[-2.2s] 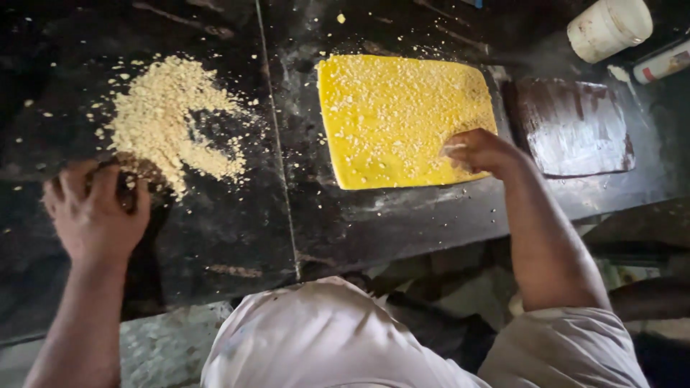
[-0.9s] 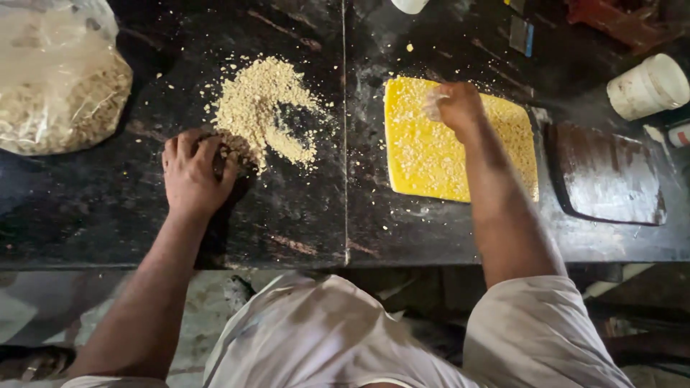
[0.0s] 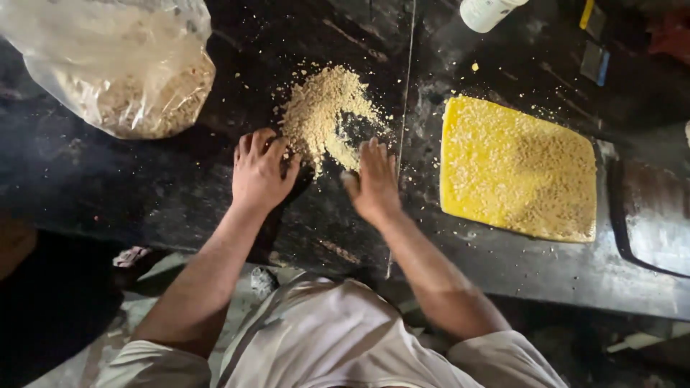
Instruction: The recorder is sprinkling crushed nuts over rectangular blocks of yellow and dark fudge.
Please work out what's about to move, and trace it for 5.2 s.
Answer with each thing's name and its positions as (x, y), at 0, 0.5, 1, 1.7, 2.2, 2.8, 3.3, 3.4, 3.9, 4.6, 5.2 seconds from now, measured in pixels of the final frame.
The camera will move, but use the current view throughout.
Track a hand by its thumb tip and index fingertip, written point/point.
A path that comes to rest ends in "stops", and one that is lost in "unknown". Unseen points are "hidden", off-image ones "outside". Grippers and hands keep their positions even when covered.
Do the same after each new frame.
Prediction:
pile of crushed nuts: (323, 113) (319, 110) (319, 113) (365, 128) stops
left hand: (295, 157)/(284, 141) (298, 158)/(286, 140) (303, 159)/(292, 146) (392, 225)/(387, 207) (398, 236)/(393, 218) (402, 235)/(396, 217) (400, 234)/(395, 217) (400, 234)/(395, 217) (396, 235)/(388, 217) stops
right hand: (346, 173)/(367, 142) (324, 110)/(342, 84) (339, 110)/(339, 115) (563, 165)/(550, 173) (558, 142)/(559, 138) (545, 146)/(531, 153) (566, 101)/(559, 100) (568, 95)/(563, 98) (571, 103)/(560, 99) (572, 164)/(561, 166) (583, 183)/(577, 185)

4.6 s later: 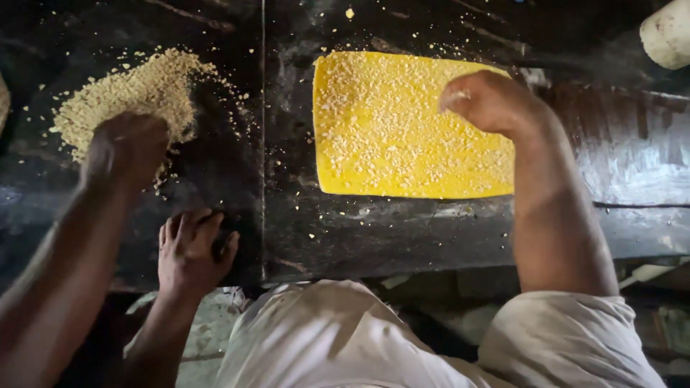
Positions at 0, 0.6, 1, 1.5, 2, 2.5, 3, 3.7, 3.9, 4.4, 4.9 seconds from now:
left hand: (233, 236)/(220, 216) (230, 233)/(218, 216) (228, 232)/(215, 217) (225, 236)/(213, 219) (224, 239)/(212, 222) (224, 244)/(210, 226) (221, 244)/(207, 230) (224, 243)/(207, 228) (224, 242)/(206, 228) (214, 244)/(197, 229) (212, 245)/(198, 229)
right hand: (452, 98)/(445, 105) (487, 120)/(486, 123) (499, 126)/(501, 131) (521, 4)/(514, 27) (484, 39)/(475, 45) (429, 5)/(410, 4) (361, 12)/(351, 11) (388, 47)/(367, 50) (396, 47)/(376, 50) (355, 132)/(335, 130) (351, 149)/(335, 140)

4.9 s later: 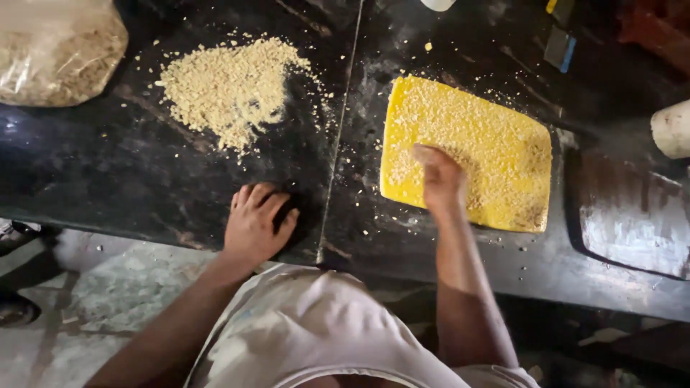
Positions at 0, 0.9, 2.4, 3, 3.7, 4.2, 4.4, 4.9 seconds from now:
pile of crushed nuts: (226, 92) (226, 92) (234, 98) (212, 78) (205, 81) stops
left hand: (295, 212)/(285, 196) (150, 158)/(131, 134) (155, 165)/(143, 139) (153, 159)/(144, 135) (156, 154)/(148, 130) (177, 163)/(164, 150) (203, 174)/(192, 171) (261, 188)/(247, 184)
right hand: (423, 161)/(412, 150) (377, 178)/(402, 149) (236, 63)/(263, 39) (180, 94)/(188, 69) (218, 59)/(226, 83) (496, 169)/(485, 180) (552, 189)/(546, 195) (620, 213)/(605, 218)

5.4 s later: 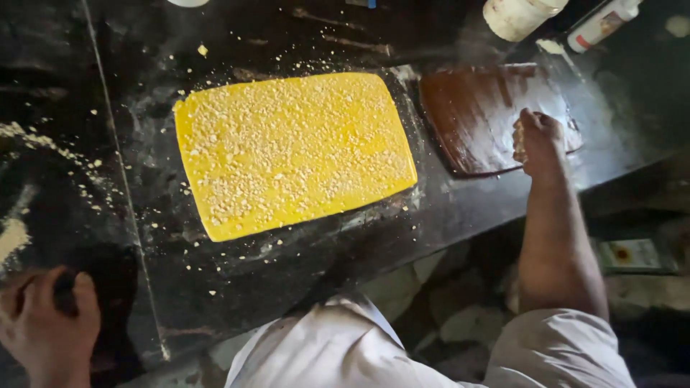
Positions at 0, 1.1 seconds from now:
right hand: (521, 111)/(517, 125) (480, 118)/(478, 110)

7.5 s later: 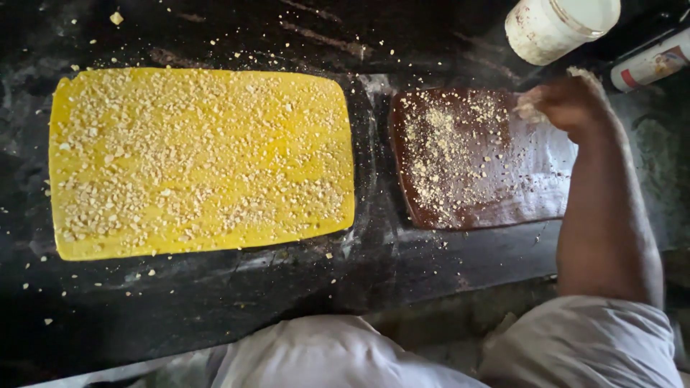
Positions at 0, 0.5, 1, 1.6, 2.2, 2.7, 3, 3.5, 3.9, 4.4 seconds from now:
right hand: (530, 99)/(525, 99) (584, 75)/(573, 72) (520, 99)/(535, 77) (47, 270)/outside outside outside outside outside outside (368, 158)/(364, 158)

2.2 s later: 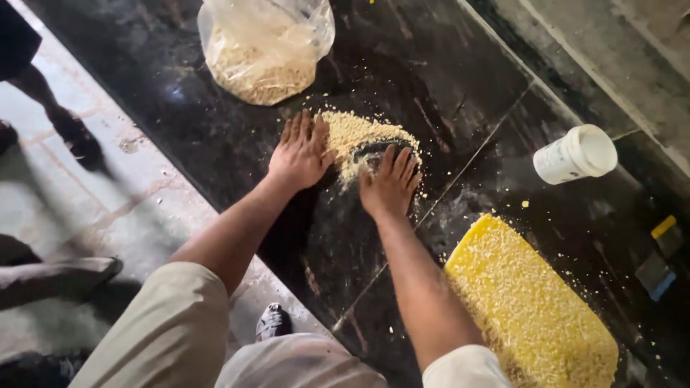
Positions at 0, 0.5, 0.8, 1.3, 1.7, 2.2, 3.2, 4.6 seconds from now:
pile of crushed nuts: (350, 138) (342, 120) (335, 112) (326, 121) (340, 140) hidden hidden hidden
left hand: (334, 151)/(317, 117) (332, 116)/(322, 89) (312, 121)/(317, 105) (300, 163)/(300, 134) (300, 162)/(302, 145) (341, 235)/(346, 224) outside/(429, 384) outside/(422, 382)
right hand: (360, 168)/(392, 145) (350, 140)/(357, 112) (325, 152)/(343, 117) (321, 142)/(329, 139) (406, 153)/(384, 164) outside outside outside

